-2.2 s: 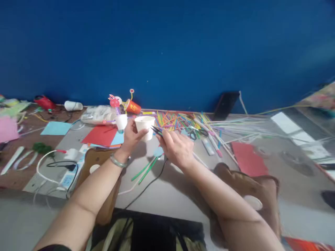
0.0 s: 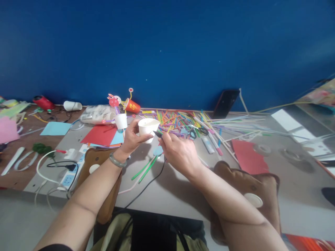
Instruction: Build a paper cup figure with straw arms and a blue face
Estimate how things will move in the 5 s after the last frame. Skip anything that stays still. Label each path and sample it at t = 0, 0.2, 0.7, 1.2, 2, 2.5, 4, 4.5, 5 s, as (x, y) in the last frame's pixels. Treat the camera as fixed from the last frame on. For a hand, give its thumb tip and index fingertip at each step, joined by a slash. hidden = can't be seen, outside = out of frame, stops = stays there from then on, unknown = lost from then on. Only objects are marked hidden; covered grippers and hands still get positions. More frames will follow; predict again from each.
white paper cup: (149, 128) (146, 127) (142, 124) (143, 124) (142, 125) (142, 125) (151, 137) (152, 136) (146, 128)
black thread snips: (159, 134) (158, 133) (156, 135) (156, 134) (154, 133) (154, 132) (165, 143) (165, 141) (160, 132)
left hand: (153, 135)/(145, 124) (150, 131)/(142, 121) (147, 129)/(136, 119) (148, 130)/(137, 119) (148, 131)/(136, 120) (147, 130)/(137, 120) (157, 140)/(155, 131) (156, 139)/(154, 130) (144, 127)/(148, 125)
right hand: (161, 139)/(165, 142) (159, 137)/(164, 140) (157, 129)/(155, 140) (157, 130)/(156, 139) (155, 132)/(155, 140) (155, 131)/(158, 140) (167, 143)/(172, 144) (168, 142)/(172, 145) (160, 136)/(164, 137)

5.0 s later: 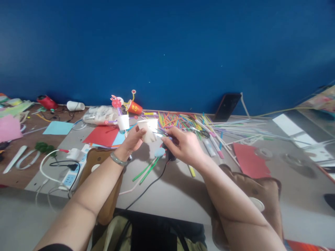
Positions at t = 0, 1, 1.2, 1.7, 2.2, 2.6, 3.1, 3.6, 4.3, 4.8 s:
white paper cup: (149, 130) (150, 130) (149, 130) (149, 130) (149, 135) (149, 136) (149, 137) (147, 138) (147, 144) (147, 146)
black thread snips: (162, 134) (159, 134) (158, 134) (162, 131) (163, 132) (162, 133) (162, 134) (164, 136) (165, 141) (164, 143)
left hand: (147, 128)/(150, 127) (150, 133)/(151, 125) (151, 134)/(150, 125) (149, 128)/(152, 126) (149, 129)/(154, 127) (147, 130)/(156, 128) (148, 131)/(159, 129) (144, 128)/(154, 131) (147, 134)/(157, 136) (148, 136)/(159, 141)
right hand: (163, 138)/(167, 139) (159, 138)/(162, 140) (158, 137)/(162, 141) (161, 135)/(165, 135) (163, 136)/(166, 134) (162, 136)/(165, 134) (162, 137)/(164, 135) (163, 138)/(166, 137) (165, 143)/(169, 144) (165, 145)/(169, 146)

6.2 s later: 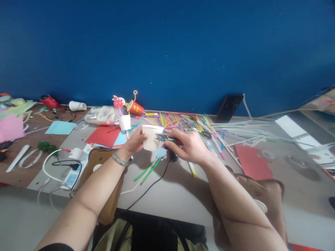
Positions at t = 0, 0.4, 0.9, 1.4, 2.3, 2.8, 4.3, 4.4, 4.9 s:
white paper cup: (151, 137) (152, 137) (152, 138) (152, 135) (148, 127) (149, 127) (139, 123) stops
black thread snips: (165, 138) (165, 139) (165, 138) (169, 133) (163, 133) (164, 134) (177, 181) stops
bunch of green and pink straws: (147, 172) (147, 172) (147, 172) (147, 172) hidden hidden (142, 177) (143, 178) (162, 181)
left hand: (152, 134)/(160, 129) (150, 136)/(157, 127) (150, 135)/(157, 128) (150, 133)/(156, 126) (155, 136)/(144, 120) (156, 137)/(145, 121) (140, 122)/(138, 118) stops
right hand: (166, 141)/(169, 140) (166, 141)/(169, 142) (166, 140)/(170, 143) (169, 135)/(173, 138) (161, 137)/(164, 136) (161, 137)/(163, 138) (152, 164)/(153, 165) (153, 164)/(155, 166) (172, 169)/(165, 166)

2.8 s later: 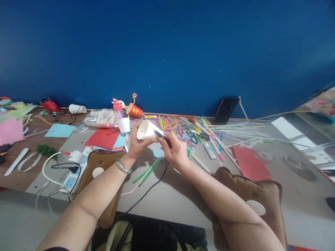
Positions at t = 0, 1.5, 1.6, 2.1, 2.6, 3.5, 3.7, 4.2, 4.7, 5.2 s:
white paper cup: (148, 130) (139, 125) (138, 125) (139, 125) (141, 127) (145, 134) (145, 133) (141, 132) stops
black thread snips: (162, 137) (178, 182) stops
bunch of green and pink straws: hidden (141, 179) (142, 181) (161, 183) (165, 178) (177, 172) (178, 170) (171, 145) (150, 140) (145, 145)
left hand: (154, 139)/(144, 124) (139, 124)/(137, 120) (137, 123)/(136, 119) (139, 124)/(138, 120) (141, 125)/(142, 120) (150, 138)/(143, 128) (150, 138)/(141, 124) (160, 140)/(162, 138) (153, 131)/(154, 135) (150, 127)/(152, 135)
right hand: (160, 139)/(161, 141) (151, 166)/(152, 168) (152, 166)/(154, 168) (171, 171)/(164, 168) (173, 169)/(164, 164) (182, 158)/(188, 157) (183, 158)/(192, 155) (175, 147)/(174, 147) (151, 144)/(153, 143) (159, 136)/(161, 137)

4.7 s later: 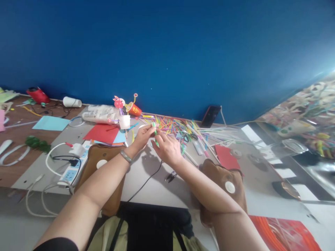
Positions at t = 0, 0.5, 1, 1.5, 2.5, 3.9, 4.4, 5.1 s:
bunch of green and pink straws: (155, 135) (152, 138) (158, 134) (155, 140) (160, 129) (165, 130) (157, 142) (160, 142)
left hand: (157, 127)/(157, 131) (155, 123)/(156, 130) (162, 131)/(163, 135) (161, 129)/(162, 135) (160, 134)/(163, 123) (162, 132)/(163, 129) (166, 130)/(164, 134) (165, 132)/(164, 133)
right hand: (154, 139)/(155, 138) (162, 132)/(163, 133) (159, 132)/(167, 132) (164, 127)/(164, 132) (162, 132)/(160, 134) (167, 129)/(164, 131) (165, 128)/(163, 132) (164, 130)/(167, 127)

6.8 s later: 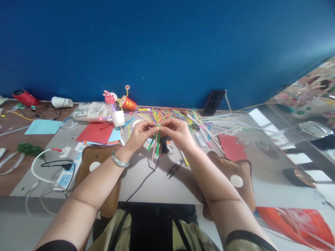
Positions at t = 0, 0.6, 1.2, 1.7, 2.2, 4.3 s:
bunch of green and pink straws: (155, 142) (150, 144) (150, 146) (150, 146) (146, 145) hidden
left hand: (160, 128)/(157, 128) (158, 125)/(157, 130) (159, 124)/(159, 130) (161, 129)/(155, 135) (158, 126)/(155, 128) unknown
right hand: (158, 127)/(161, 127) (156, 128)/(160, 125) (158, 125)/(163, 128) (156, 125)/(161, 130) (158, 121)/(162, 128) (157, 132)/(157, 134)

